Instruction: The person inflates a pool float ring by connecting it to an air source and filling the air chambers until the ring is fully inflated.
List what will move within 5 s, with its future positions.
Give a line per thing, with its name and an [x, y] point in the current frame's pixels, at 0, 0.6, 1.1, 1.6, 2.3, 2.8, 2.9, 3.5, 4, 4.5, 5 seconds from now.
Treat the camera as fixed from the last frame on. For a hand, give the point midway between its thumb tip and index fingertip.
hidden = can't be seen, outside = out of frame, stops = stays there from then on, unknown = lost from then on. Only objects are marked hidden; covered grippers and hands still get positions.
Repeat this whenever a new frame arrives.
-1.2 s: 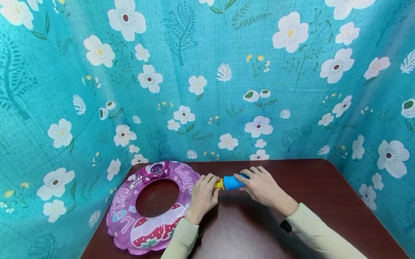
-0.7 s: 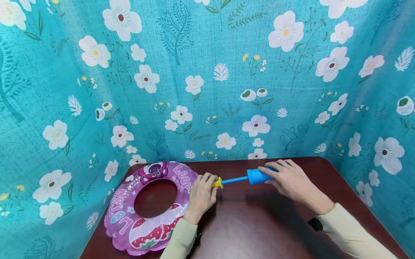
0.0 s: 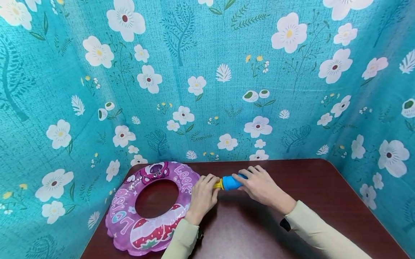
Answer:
blue and yellow hand air pump: [233, 183] [251, 179] [235, 182] [238, 182] [237, 181] [237, 181] [242, 181] [235, 182] [237, 180] [241, 180] [231, 182]
right hand: [240, 183] [264, 180] [243, 183] [247, 183] [245, 182] [246, 182] [253, 181] [242, 182] [246, 182] [251, 181] [236, 183]

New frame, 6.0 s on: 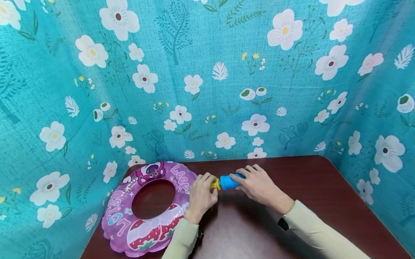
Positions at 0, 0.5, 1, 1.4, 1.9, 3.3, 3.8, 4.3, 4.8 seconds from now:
blue and yellow hand air pump: [231, 182] [239, 180] [233, 180] [234, 182] [240, 180] [231, 182] [239, 179] [235, 181] [232, 181]
right hand: [237, 182] [251, 181] [240, 182] [243, 182] [252, 181] [237, 182] [251, 179] [244, 181] [240, 181]

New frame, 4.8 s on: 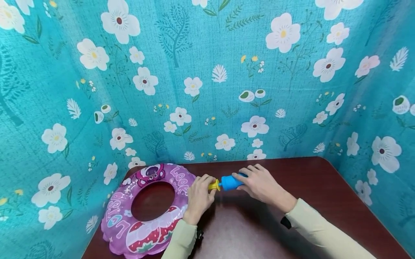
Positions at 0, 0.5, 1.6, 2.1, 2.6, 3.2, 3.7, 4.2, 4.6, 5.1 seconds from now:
blue and yellow hand air pump: [231, 182] [246, 178] [244, 178] [230, 183] [241, 178] [230, 182] [233, 183] [240, 181] [229, 183] [242, 176]
right hand: [239, 182] [259, 178] [256, 178] [236, 183] [254, 178] [237, 182] [244, 184] [252, 182] [235, 183] [254, 176]

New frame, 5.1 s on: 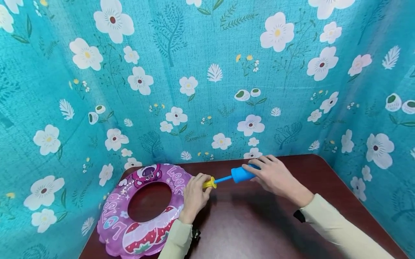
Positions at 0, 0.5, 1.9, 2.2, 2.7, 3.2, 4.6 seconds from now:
blue and yellow hand air pump: [238, 175] [227, 179] [226, 181] [237, 178] [230, 179] [228, 181] [240, 178]
right hand: [250, 175] [233, 180] [233, 181] [249, 178] [238, 179] [237, 182] [253, 178]

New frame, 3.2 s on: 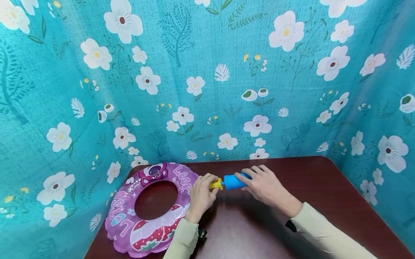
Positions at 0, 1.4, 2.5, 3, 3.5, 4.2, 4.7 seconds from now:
blue and yellow hand air pump: [234, 182] [246, 178] [245, 178] [233, 181] [242, 178] [237, 178] [241, 179]
right hand: [243, 183] [260, 179] [259, 179] [239, 182] [255, 178] [246, 180] [251, 180]

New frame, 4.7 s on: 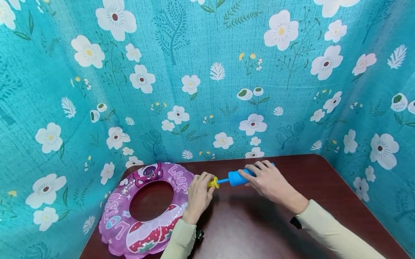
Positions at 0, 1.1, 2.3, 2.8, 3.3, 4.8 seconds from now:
blue and yellow hand air pump: [237, 178] [237, 178] [234, 178] [231, 179] [238, 178] [227, 179]
right hand: [247, 179] [244, 179] [242, 179] [240, 179] [250, 178] [231, 180]

